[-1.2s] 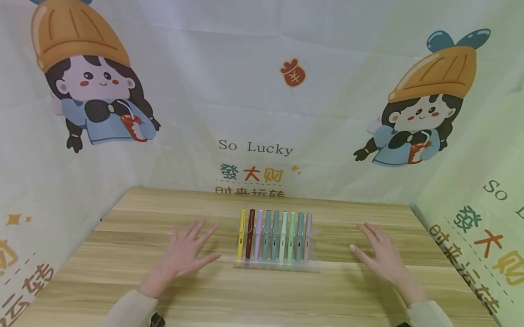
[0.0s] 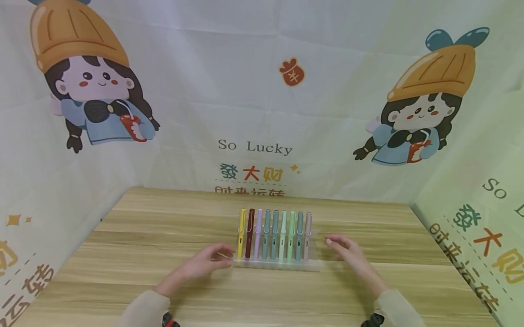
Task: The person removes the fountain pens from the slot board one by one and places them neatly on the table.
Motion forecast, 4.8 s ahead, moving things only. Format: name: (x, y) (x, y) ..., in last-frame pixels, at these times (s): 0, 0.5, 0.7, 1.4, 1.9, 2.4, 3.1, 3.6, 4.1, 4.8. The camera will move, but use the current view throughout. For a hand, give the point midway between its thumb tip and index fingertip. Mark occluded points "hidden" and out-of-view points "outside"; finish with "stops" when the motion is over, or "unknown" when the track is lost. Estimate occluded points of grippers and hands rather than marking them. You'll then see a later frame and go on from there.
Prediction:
pale pink fountain pen: (308, 237) (308, 237) (308, 237) (308, 237) (309, 236) (314, 233) (335, 233) (340, 241) (338, 247) (336, 252)
right hand: (316, 234) (304, 236) (302, 237) (298, 237) (299, 236) (304, 229) (322, 231) (328, 238) (327, 243) (325, 249)

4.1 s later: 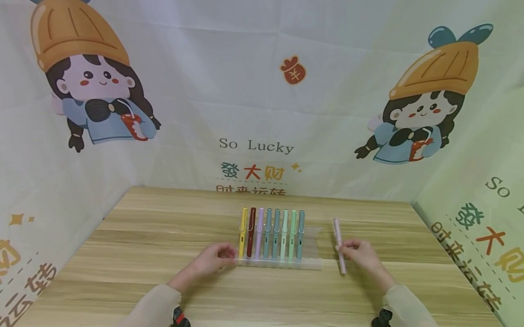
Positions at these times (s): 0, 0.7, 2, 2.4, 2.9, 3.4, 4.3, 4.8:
right hand: (328, 242) (326, 247) (326, 247) (327, 242) (314, 236) (299, 234) (292, 233) (293, 231)

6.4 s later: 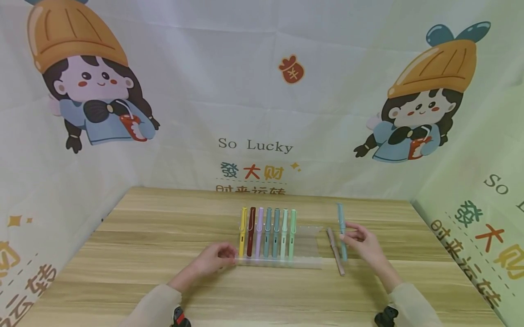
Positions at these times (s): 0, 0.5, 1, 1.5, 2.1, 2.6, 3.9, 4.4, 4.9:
blue-gray fountain pen: (342, 232) (348, 238) (347, 248) (347, 251) stops
right hand: (330, 225) (336, 230) (334, 240) (333, 243) (333, 244) (330, 244) (324, 236) (307, 236) (294, 234)

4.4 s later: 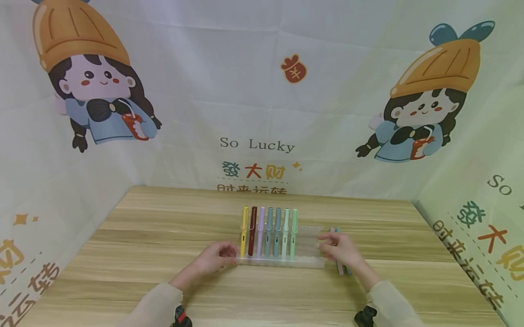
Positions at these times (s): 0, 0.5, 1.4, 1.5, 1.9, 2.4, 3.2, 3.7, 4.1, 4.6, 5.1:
light green fountain pen: (294, 234) (294, 234) (293, 234) (293, 234) (294, 233) (297, 229) (316, 229) (328, 231) (341, 230) (353, 234) (357, 240)
right hand: (309, 236) (295, 233) (285, 233) (285, 233) (287, 231) (290, 227) (306, 226) (318, 227) (330, 226) (342, 229) (345, 235)

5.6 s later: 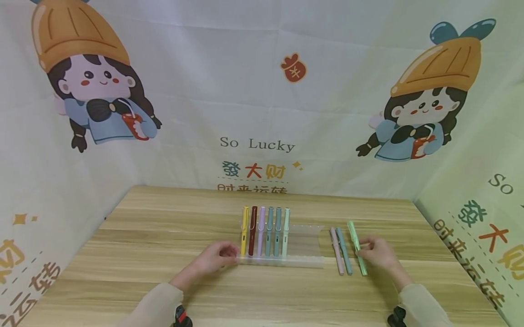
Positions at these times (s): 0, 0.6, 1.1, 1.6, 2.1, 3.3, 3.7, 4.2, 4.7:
right hand: (345, 241) (343, 244) (340, 244) (340, 244) (342, 241) (302, 232) (291, 231) (282, 232) (279, 230)

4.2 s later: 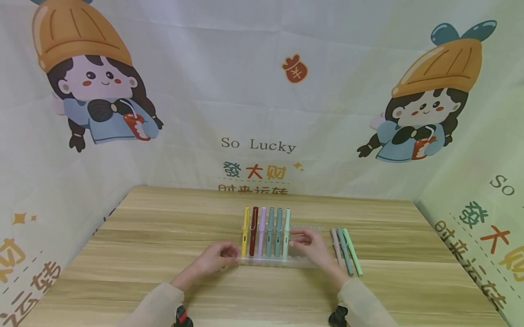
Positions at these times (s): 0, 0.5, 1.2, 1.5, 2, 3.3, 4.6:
pale mint-white fountain pen: (287, 233) (287, 233) (287, 234) (288, 233) (296, 227) (334, 234) (363, 246)
right hand: (282, 232) (280, 231) (280, 232) (281, 230) (289, 222) (324, 229) (350, 239)

